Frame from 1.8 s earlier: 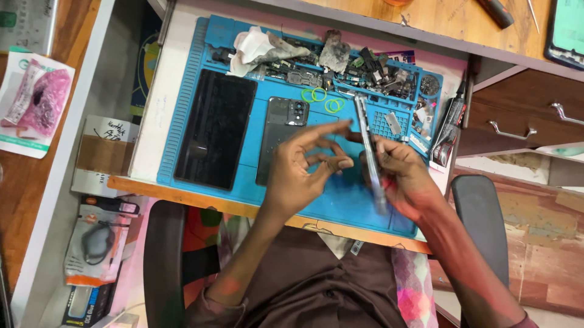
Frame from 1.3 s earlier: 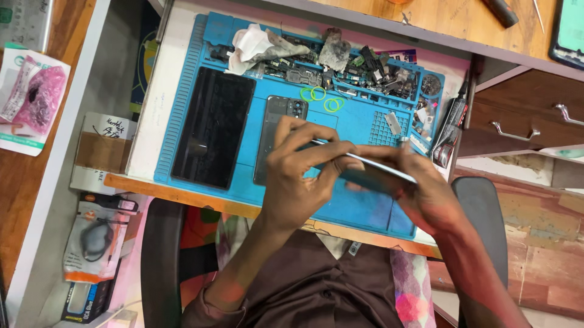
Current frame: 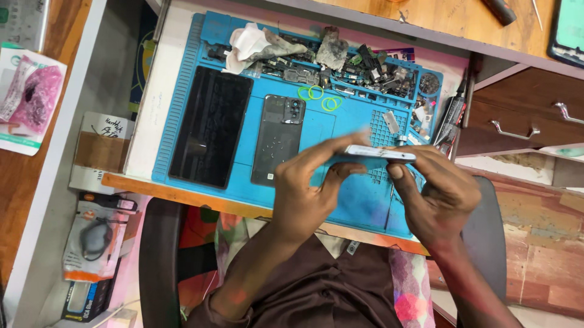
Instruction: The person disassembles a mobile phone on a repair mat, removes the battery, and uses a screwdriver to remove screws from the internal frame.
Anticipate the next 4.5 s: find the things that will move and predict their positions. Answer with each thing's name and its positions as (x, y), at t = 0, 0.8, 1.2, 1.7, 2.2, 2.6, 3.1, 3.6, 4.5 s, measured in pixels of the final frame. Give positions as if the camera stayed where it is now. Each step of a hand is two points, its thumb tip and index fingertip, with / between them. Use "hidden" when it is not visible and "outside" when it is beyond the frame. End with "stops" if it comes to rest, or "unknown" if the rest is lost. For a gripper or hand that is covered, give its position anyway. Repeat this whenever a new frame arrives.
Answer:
opened smartphone with exposed battery: (380, 157) (367, 180) (379, 192) (358, 172) (338, 158) (327, 162) (331, 165) (333, 168) (315, 163)
left hand: (354, 163)/(358, 138) (350, 175)/(360, 163) (360, 182)/(368, 170) (354, 193)/(374, 185) (341, 139)/(334, 118) (345, 143)/(326, 119) (348, 148)/(327, 130) (350, 158)/(317, 121) (324, 144)/(308, 121)
right hand: (393, 164)/(398, 152) (395, 177)/(398, 154) (413, 175)/(408, 165) (410, 161)/(369, 145) (374, 177)/(361, 157) (369, 192)/(351, 186) (364, 189)/(370, 200) (366, 191)/(381, 201) (352, 183)/(350, 205)

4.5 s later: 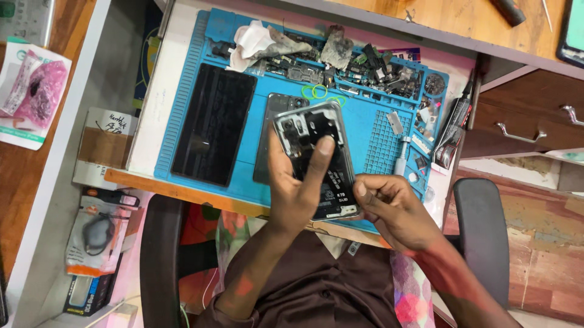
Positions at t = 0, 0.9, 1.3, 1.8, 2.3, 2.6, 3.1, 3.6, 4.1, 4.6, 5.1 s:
opened smartphone with exposed battery: (318, 162) (315, 168) (325, 194) (334, 188) (330, 172) (360, 165) (361, 179) (385, 185) (382, 191) (374, 197) (375, 199)
left hand: (328, 143)/(312, 120) (293, 164)/(313, 140) (308, 179)/(305, 169) (342, 186)/(318, 173) (326, 175)/(300, 154) (321, 177)/(241, 126) (375, 207)/(379, 181) (359, 168)/(360, 153) (361, 179)/(358, 152) (358, 191)/(349, 172) (359, 191)/(350, 173)
right hand: (355, 183)/(354, 205) (364, 205)/(365, 193) (369, 237)/(376, 196) (384, 190)/(378, 179) (378, 181)/(370, 155) (411, 175)/(396, 165) (407, 183)/(403, 174) (395, 176)/(400, 155) (384, 182)/(392, 157) (382, 184)/(384, 162) (384, 189)/(384, 165)

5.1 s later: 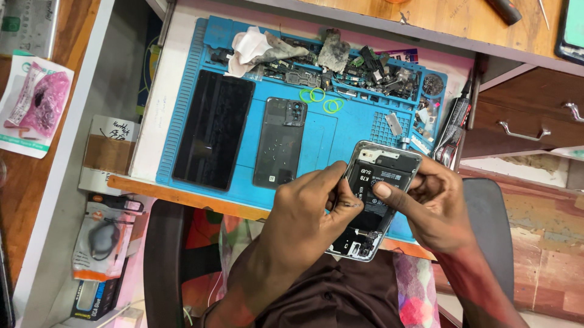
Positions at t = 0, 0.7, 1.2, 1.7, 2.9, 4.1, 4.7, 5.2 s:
opened smartphone with exposed battery: (372, 200) (376, 211) (369, 202) (369, 208) (397, 227) (366, 198) (358, 213) (344, 193)
left hand: (355, 192)/(346, 174) (353, 187)/(358, 179) (348, 187)/(359, 165) (347, 174)/(354, 169) (383, 191)/(383, 156) (351, 191)/(367, 187) (348, 215)/(366, 212) (345, 196)/(344, 190)
right hand: (382, 191)/(382, 167) (392, 191)/(386, 145) (377, 187)/(380, 164) (374, 189)/(376, 160) (392, 181)/(367, 158) (371, 201)/(357, 196) (384, 220)/(352, 184) (363, 207)/(356, 199)

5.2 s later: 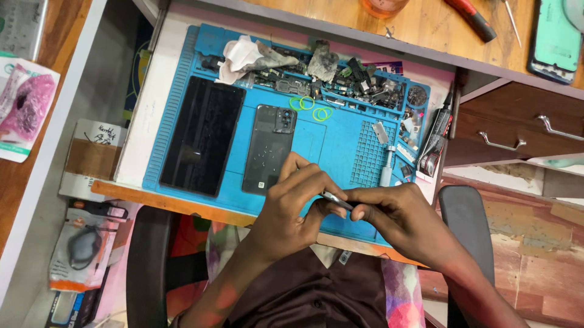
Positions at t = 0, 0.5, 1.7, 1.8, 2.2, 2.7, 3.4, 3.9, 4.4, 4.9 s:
opened smartphone with exposed battery: (337, 200) (338, 183) (349, 184) (350, 185) (348, 186) (346, 184) (334, 183) (328, 179) (333, 179) (328, 180)
left hand: (338, 204)/(338, 197) (338, 170)/(326, 167) (344, 180)/(340, 178) (345, 181)/(340, 177) (343, 184)/(342, 181) (345, 182)/(341, 178) (336, 177)/(331, 170) (326, 174)/(326, 169) (323, 181)/(331, 169) (309, 165)/(312, 151)
right hand: (354, 214)/(348, 207) (357, 189)/(353, 177) (361, 195)/(362, 181) (363, 192)/(363, 177) (359, 192)/(361, 181) (364, 196)/(362, 184) (347, 197)/(345, 181) (345, 197)/(343, 170) (351, 196)/(346, 168) (337, 191)/(333, 160)

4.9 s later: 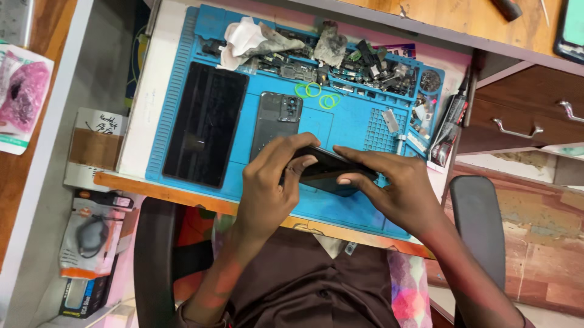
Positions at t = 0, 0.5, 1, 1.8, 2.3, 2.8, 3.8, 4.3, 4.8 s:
opened smartphone with exposed battery: (332, 169) (327, 169) (334, 179) (362, 159) (346, 163) (344, 168) stops
black motherboard cover with camera frame: (281, 108) (281, 108) (281, 108) (281, 108) (281, 108) (303, 115) (345, 129) (341, 127) (341, 125)
left hand: (311, 154)/(316, 139) (303, 160)/(318, 139) (308, 172)/(323, 162) (337, 190)/(338, 177) (331, 180)/(330, 164) (277, 117)/(288, 97) (305, 120)/(310, 108) (326, 147)/(325, 128) (316, 153)/(327, 124)
right hand: (341, 181)/(337, 148) (360, 172)/(340, 150) (336, 175)/(332, 155) (375, 148)/(367, 126) (359, 152)/(370, 129) (362, 152)/(368, 132) (341, 150)/(341, 109) (340, 139)/(336, 111) (345, 129)/(334, 114)

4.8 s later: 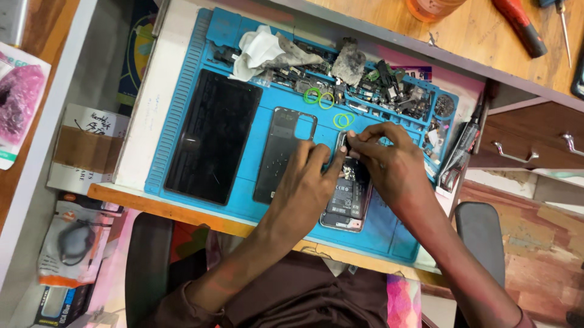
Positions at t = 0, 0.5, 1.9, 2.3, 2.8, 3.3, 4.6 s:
silver precision screwdriver: hidden hidden (305, 147) (314, 140) (309, 137) (303, 136) (319, 128)
left hand: (325, 173)/(341, 145) (322, 178)/(339, 146) (248, 127)/(233, 143) (245, 126)/(233, 140) (244, 131)/(243, 142) (236, 128)/(240, 134) (302, 172)/(295, 141)
right hand: (357, 151)/(349, 134) (361, 160)/(346, 137) (304, 159)/(320, 109) (313, 152)/(333, 104) (309, 149)/(328, 100) (304, 144)/(328, 99) (320, 135)/(351, 93)

